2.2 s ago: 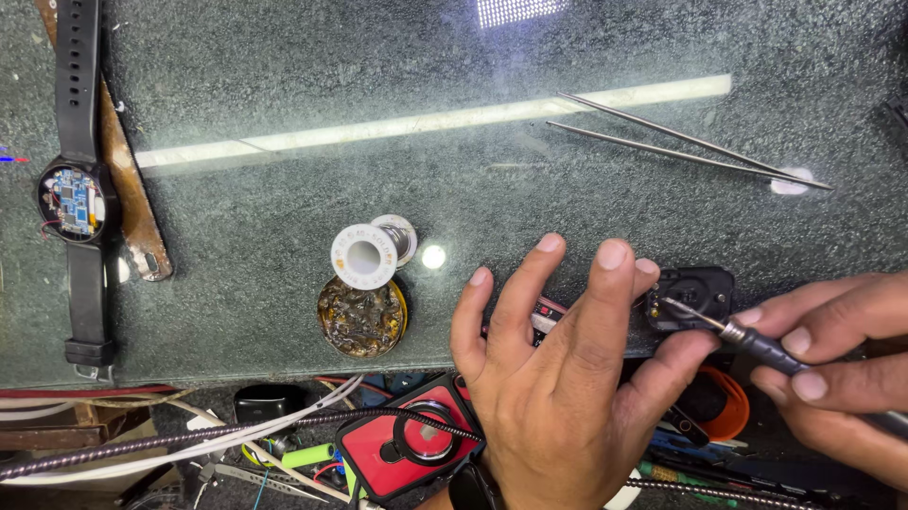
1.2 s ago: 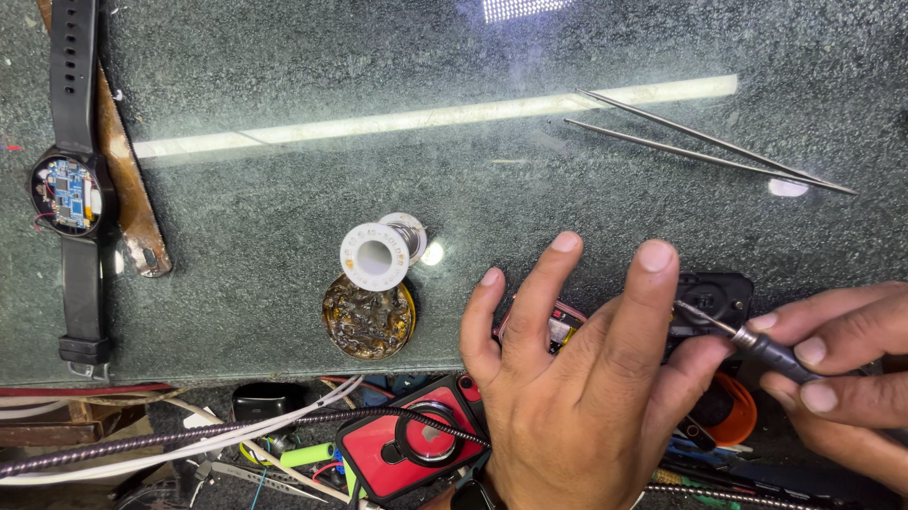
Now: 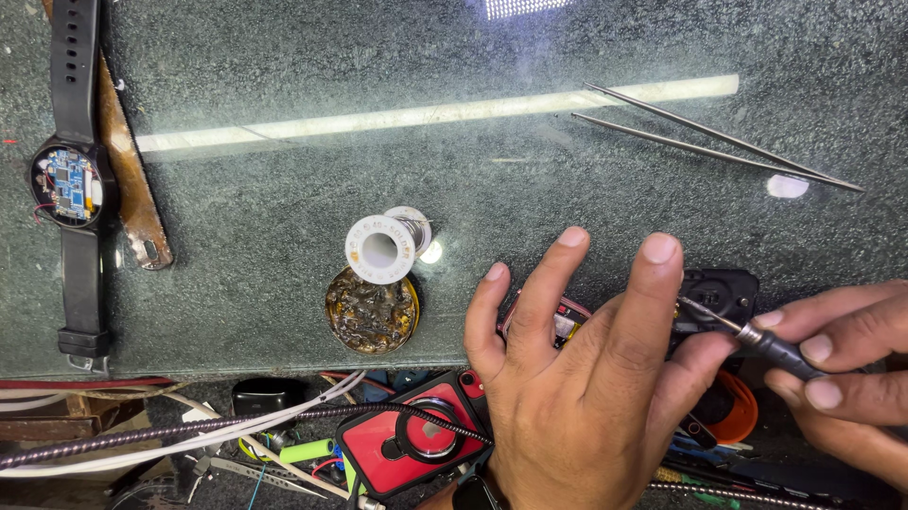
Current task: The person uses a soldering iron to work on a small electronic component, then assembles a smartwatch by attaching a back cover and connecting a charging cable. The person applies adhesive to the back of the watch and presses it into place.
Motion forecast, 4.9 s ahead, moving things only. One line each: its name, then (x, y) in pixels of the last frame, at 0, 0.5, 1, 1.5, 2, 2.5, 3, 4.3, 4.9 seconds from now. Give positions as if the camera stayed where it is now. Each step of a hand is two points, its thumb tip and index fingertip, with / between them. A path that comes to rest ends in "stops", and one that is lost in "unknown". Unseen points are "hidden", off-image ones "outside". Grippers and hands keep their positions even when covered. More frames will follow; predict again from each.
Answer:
black-handled soldering iron: (787, 357) (787, 358) (790, 358) (804, 354) (806, 359) (811, 358) (824, 343) (815, 356) (810, 357)
black smartwatch back cover: (717, 300) (716, 301) (715, 301) (714, 300) (719, 299) (727, 305) (730, 307) stops
left hand: (727, 345)/(661, 239) (727, 343)/(660, 240) (723, 344)/(656, 242) (726, 348)/(639, 239) (705, 343)/(625, 254) (658, 314)/(623, 244) (656, 318)/(615, 254) (671, 307)/(648, 277) (670, 312)/(636, 266)
right hand: (772, 385)/(794, 376) (774, 385)/(798, 381) (782, 380)/(799, 359) (783, 376)/(816, 367) (781, 382)/(823, 374) (779, 377)/(826, 371) (807, 388)/(830, 379) (768, 361)/(821, 361) (763, 363)/(813, 375)

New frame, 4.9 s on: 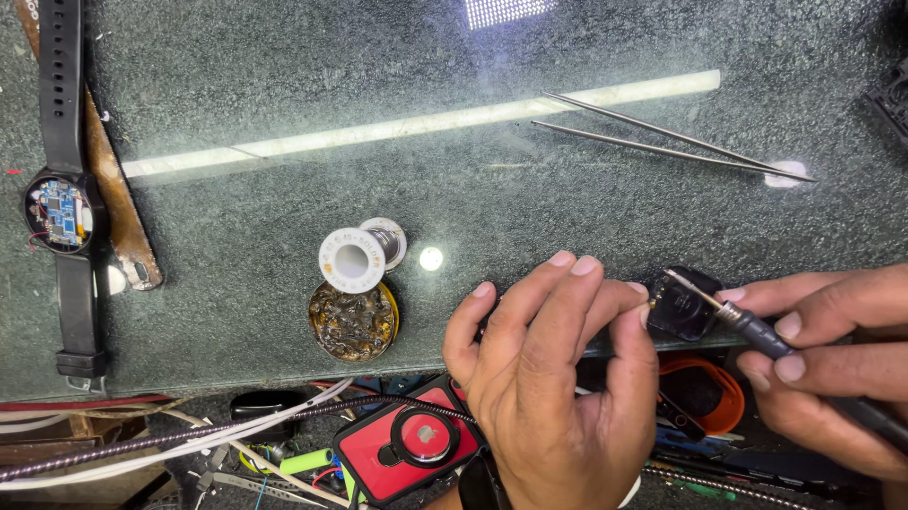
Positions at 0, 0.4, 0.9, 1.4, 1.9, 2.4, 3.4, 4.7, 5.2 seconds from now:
black-handled soldering iron: (779, 348) (779, 348) (788, 341) (785, 340) (810, 350) (827, 360) (782, 351) stops
black smartwatch back cover: (684, 302) (689, 305) (684, 305) (686, 300) (700, 302) (717, 309) (684, 290) stops
left hand: (631, 309)/(589, 265) (640, 316)/(599, 268) (636, 308)/(629, 274) (635, 303)/(612, 298) (646, 303)/(618, 298) (645, 301)/(620, 301) (638, 288)/(613, 313) (641, 295)/(615, 315) (645, 296)/(617, 315)
right hand: (735, 356)/(782, 365) (727, 357)/(775, 364) (759, 356)/(773, 346) (742, 353)/(776, 350) (753, 346)/(787, 325) (752, 330)/(800, 297) (739, 350)/(785, 354) (732, 341)/(767, 361) (734, 346)/(767, 365)

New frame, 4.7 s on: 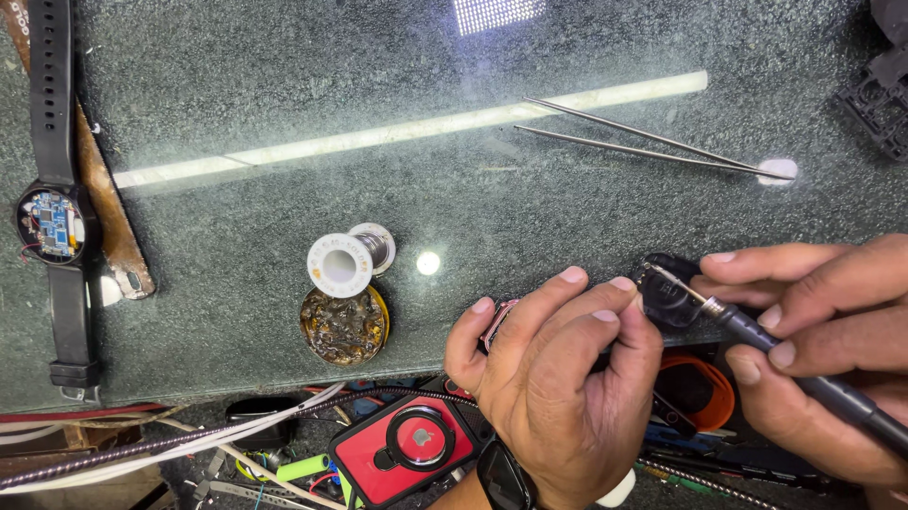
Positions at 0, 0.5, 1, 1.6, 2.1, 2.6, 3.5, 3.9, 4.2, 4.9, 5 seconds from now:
right hand: (723, 338)/(758, 357) (725, 343)/(758, 361) (726, 339)/(755, 360) (724, 348)/(756, 373) (721, 341)/(747, 366) (712, 350)/(746, 373) (715, 352)/(756, 363) (713, 350)/(749, 367) (713, 351)/(748, 364) (722, 346)/(760, 373) (724, 344)/(755, 372)

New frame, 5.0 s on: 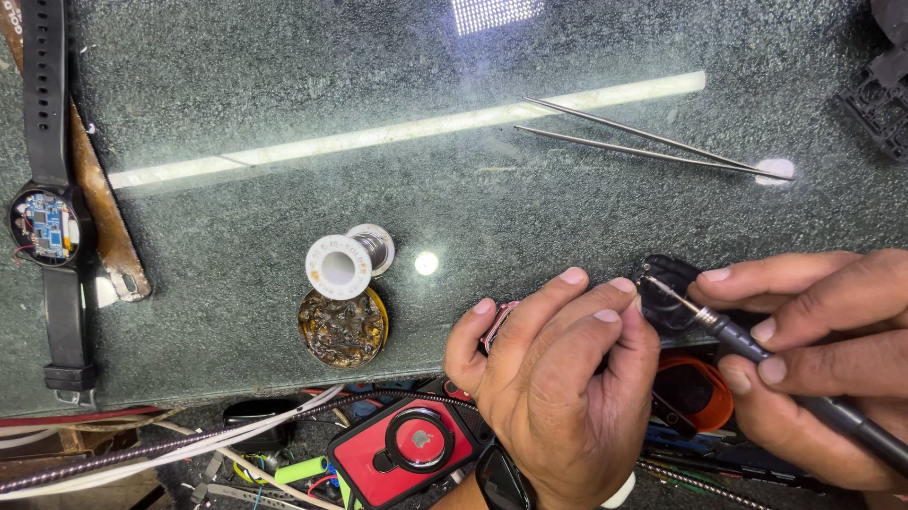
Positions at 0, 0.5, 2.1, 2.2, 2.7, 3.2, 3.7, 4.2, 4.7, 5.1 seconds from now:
black-handled soldering iron: (766, 361) (764, 358) (764, 361) (764, 361) (766, 362) (765, 361) (771, 360) (774, 358) (779, 355) (788, 353)
right hand: (722, 345)/(753, 372) (721, 343)/(752, 368) (715, 347)/(751, 367) (717, 348)/(753, 368) (720, 348)/(752, 372) (716, 349)/(750, 371) (724, 341)/(760, 370) (726, 336)/(763, 365) (731, 343)/(764, 362) (718, 366)/(785, 356)

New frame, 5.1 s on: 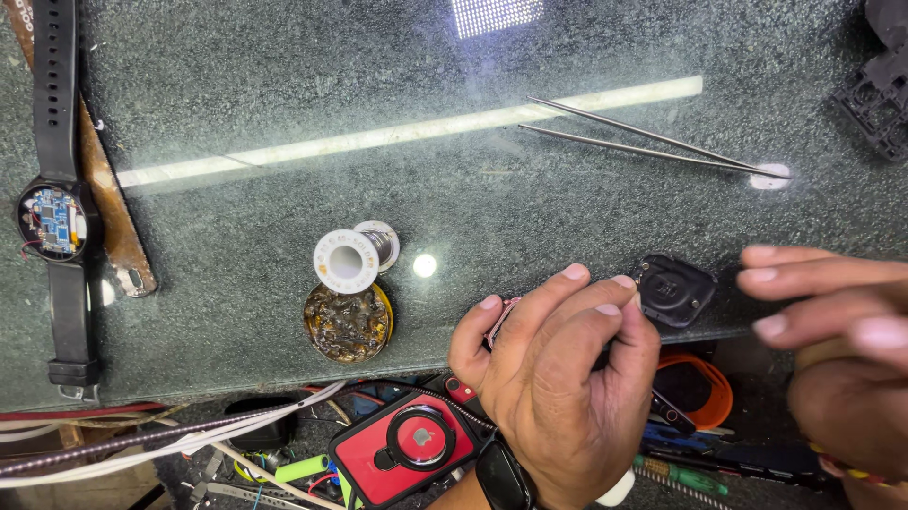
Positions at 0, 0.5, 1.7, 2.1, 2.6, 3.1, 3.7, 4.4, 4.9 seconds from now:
black-handled soldering iron: (781, 350) (792, 347) (781, 332) (767, 324) (744, 363) hidden hidden outside hidden
left hand: (629, 293)/(605, 312) (632, 298)/(601, 319) (633, 303)/(553, 299) (647, 400)/(506, 404) outside outside outside outside unknown
right hand: (715, 364)/(780, 353) (658, 334)/(731, 326) (658, 325)/(743, 304) (679, 347)/(773, 341) (724, 473)/outside (605, 505)/outside (754, 421)/(848, 426) (742, 388)/(815, 368) (727, 413)/(768, 379)

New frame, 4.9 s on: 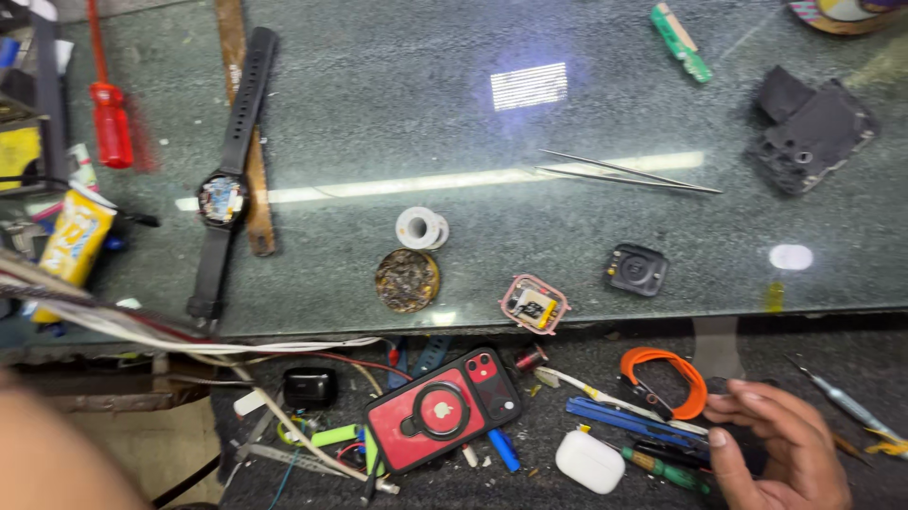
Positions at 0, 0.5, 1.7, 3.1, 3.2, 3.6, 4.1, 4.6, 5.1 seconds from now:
black smartwatch back cover: (636, 269) (636, 269) (638, 277) (626, 319) (627, 316) (624, 305) (601, 305) (590, 300) (578, 311)
pink square smartwatch body: (533, 305) (533, 305) (561, 302) (568, 304) (567, 304) (570, 304) (570, 306) (574, 311) (574, 314)
right hand: (717, 427)/(748, 390) (755, 339)/(780, 317) (657, 280)/(666, 259) (646, 331)/(664, 315) (649, 326)/(663, 310) (644, 310)/(666, 303) (627, 311)/(633, 310) (613, 318)/(614, 309) (583, 353)/(583, 327)

